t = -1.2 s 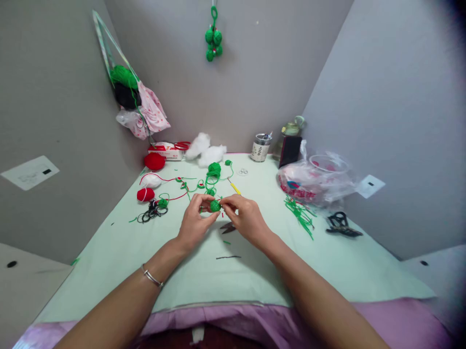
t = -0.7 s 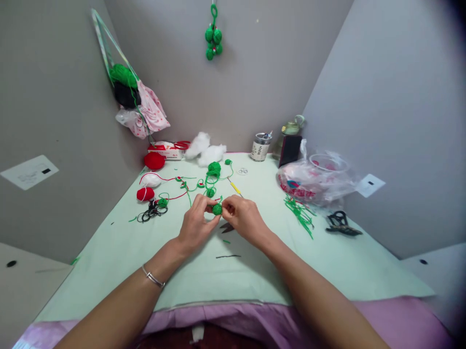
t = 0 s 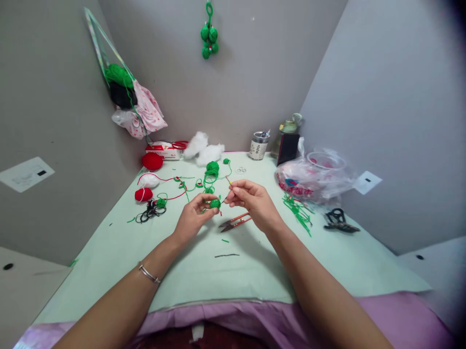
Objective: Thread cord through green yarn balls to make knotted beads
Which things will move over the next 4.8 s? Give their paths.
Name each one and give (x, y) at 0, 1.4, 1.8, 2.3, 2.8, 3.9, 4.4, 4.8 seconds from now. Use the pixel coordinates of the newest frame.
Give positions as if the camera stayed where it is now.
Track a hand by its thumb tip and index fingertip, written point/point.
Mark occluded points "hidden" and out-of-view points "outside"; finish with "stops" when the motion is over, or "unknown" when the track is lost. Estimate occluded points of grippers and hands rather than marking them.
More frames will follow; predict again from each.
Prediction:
small green crocheted ball: (215, 205) (212, 199) (209, 196) (209, 196) (211, 199) (220, 211) (217, 206) (211, 201)
thin needle with yarn cord: (229, 182) (223, 190) (216, 201) (216, 203) hidden (229, 184) (232, 180) (219, 198)
left hand: (219, 208)/(217, 199) (212, 200)/(212, 193) (211, 199)/(209, 191) (211, 199)/(207, 192) (211, 200)/(207, 197) (224, 214)/(222, 209) (221, 212)/(219, 203) (216, 207)/(214, 197)
right hand: (233, 188)/(231, 188) (228, 194)/(228, 198) (219, 206)/(219, 210) (220, 208)/(220, 212) (218, 206)/(217, 210) (229, 191)/(231, 196) (236, 185)/(237, 187) (226, 199)/(222, 201)

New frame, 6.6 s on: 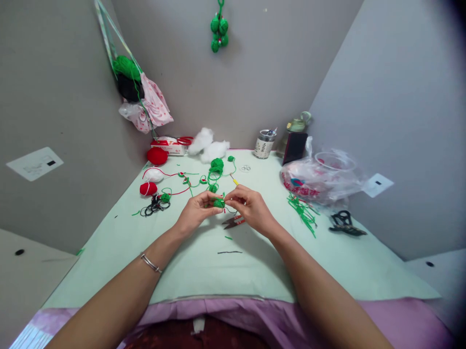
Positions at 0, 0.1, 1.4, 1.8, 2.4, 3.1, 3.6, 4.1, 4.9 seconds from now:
small green crocheted ball: (219, 203) (219, 202) (217, 205) (216, 207) (218, 204) (223, 209) (215, 196) stops
thin needle with yarn cord: (224, 199) (224, 198) hidden hidden (229, 181) (231, 181) (222, 194) (222, 195) (219, 198)
left hand: (225, 210)/(222, 200) (224, 208)/(222, 198) (226, 209)/(222, 206) (225, 211)/(219, 209) (225, 210)/(224, 193) (230, 217)/(224, 205) (220, 201)/(217, 193) (217, 199)/(211, 188) (218, 199)/(213, 191)
right hand: (228, 201)/(225, 204) (229, 200)/(226, 202) (223, 200)/(219, 204) (220, 201)/(216, 204) (233, 186)/(234, 190) (233, 188)/(232, 190) (229, 193)/(228, 195) (227, 195)/(225, 198) (220, 200)/(219, 202)

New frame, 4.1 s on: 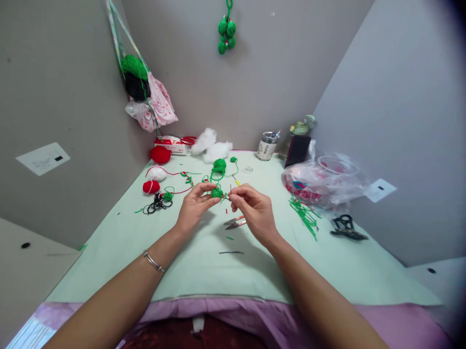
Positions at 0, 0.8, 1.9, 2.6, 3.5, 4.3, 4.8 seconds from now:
left hand: (221, 199)/(215, 188) (221, 199)/(217, 191) (219, 195)/(216, 189) (218, 193)/(215, 193) (218, 194)/(216, 191) (221, 197)/(215, 195) (224, 201)/(220, 197)
right hand: (231, 195)/(230, 198) (224, 200)/(223, 202) (221, 204)/(222, 207) (221, 202)/(222, 204) (220, 205)/(221, 207) (222, 202)/(222, 206) (230, 194)/(228, 198)

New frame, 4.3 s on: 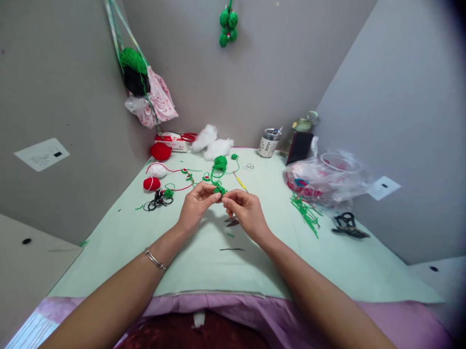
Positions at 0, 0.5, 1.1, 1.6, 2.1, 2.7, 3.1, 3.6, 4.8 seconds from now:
small green crocheted ball: (219, 191) (224, 196) (229, 202) (229, 202) (226, 199) (227, 200) (227, 206) (224, 207) (226, 203)
thin needle with yarn cord: (222, 196) (229, 192) (235, 189) (233, 193) (231, 193) (231, 191) (229, 194) (227, 194) (235, 184)
left hand: (222, 194)/(216, 192) (225, 198)/(221, 194) (230, 205)/(229, 198) (231, 205)/(229, 199) (230, 202)/(227, 196) (228, 201)/(229, 193) (228, 197)/(230, 197) (226, 197)/(225, 202) (231, 208)/(228, 197)
right hand: (223, 199)/(223, 203) (232, 191)/(229, 195) (235, 188)/(235, 193) (234, 190)/(236, 194) (233, 191)/(236, 193) (232, 192)/(234, 195) (230, 194)/(231, 197) (227, 197)/(229, 199) (235, 191)/(234, 191)

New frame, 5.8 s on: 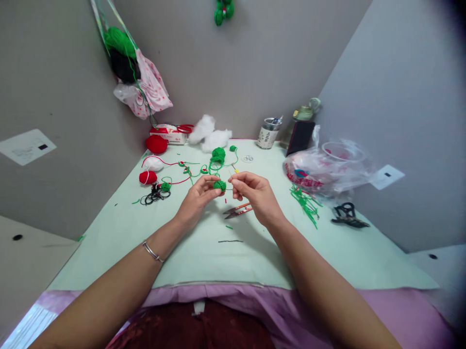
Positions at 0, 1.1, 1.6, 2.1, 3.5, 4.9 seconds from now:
small green crocheted ball: (220, 186) (220, 191) (221, 191) (220, 194) (221, 202) (217, 198)
thin needle with yarn cord: (231, 177) (226, 186) (227, 186) (231, 179) (225, 184) (228, 183)
left hand: (222, 189)/(219, 181) (224, 192)/(220, 187) (225, 196)/(222, 188) (223, 188)/(224, 188) (228, 196)/(227, 195) (224, 188)/(222, 193)
right hand: (232, 180)/(230, 183) (228, 192)/(226, 197) (227, 192)/(230, 195) (232, 180)/(232, 184) (223, 188)/(224, 191) (226, 185)/(229, 190)

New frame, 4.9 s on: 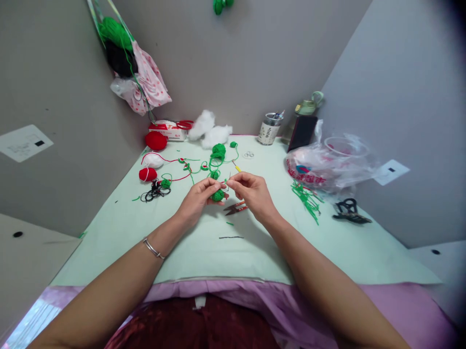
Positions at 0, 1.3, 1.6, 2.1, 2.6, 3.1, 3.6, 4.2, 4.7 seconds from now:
small green crocheted ball: (218, 195) (215, 179) (214, 179) (223, 188) (214, 181) (214, 179) (213, 180) stops
left hand: (224, 184)/(222, 189) (219, 184)/(217, 174) (219, 184)/(217, 174) (223, 188)/(223, 189) (220, 186)/(216, 177) stops
right hand: (226, 182)/(229, 187) (228, 184)/(221, 184) (228, 187)/(220, 188) (228, 183)/(225, 183) (224, 188)/(221, 188) stops

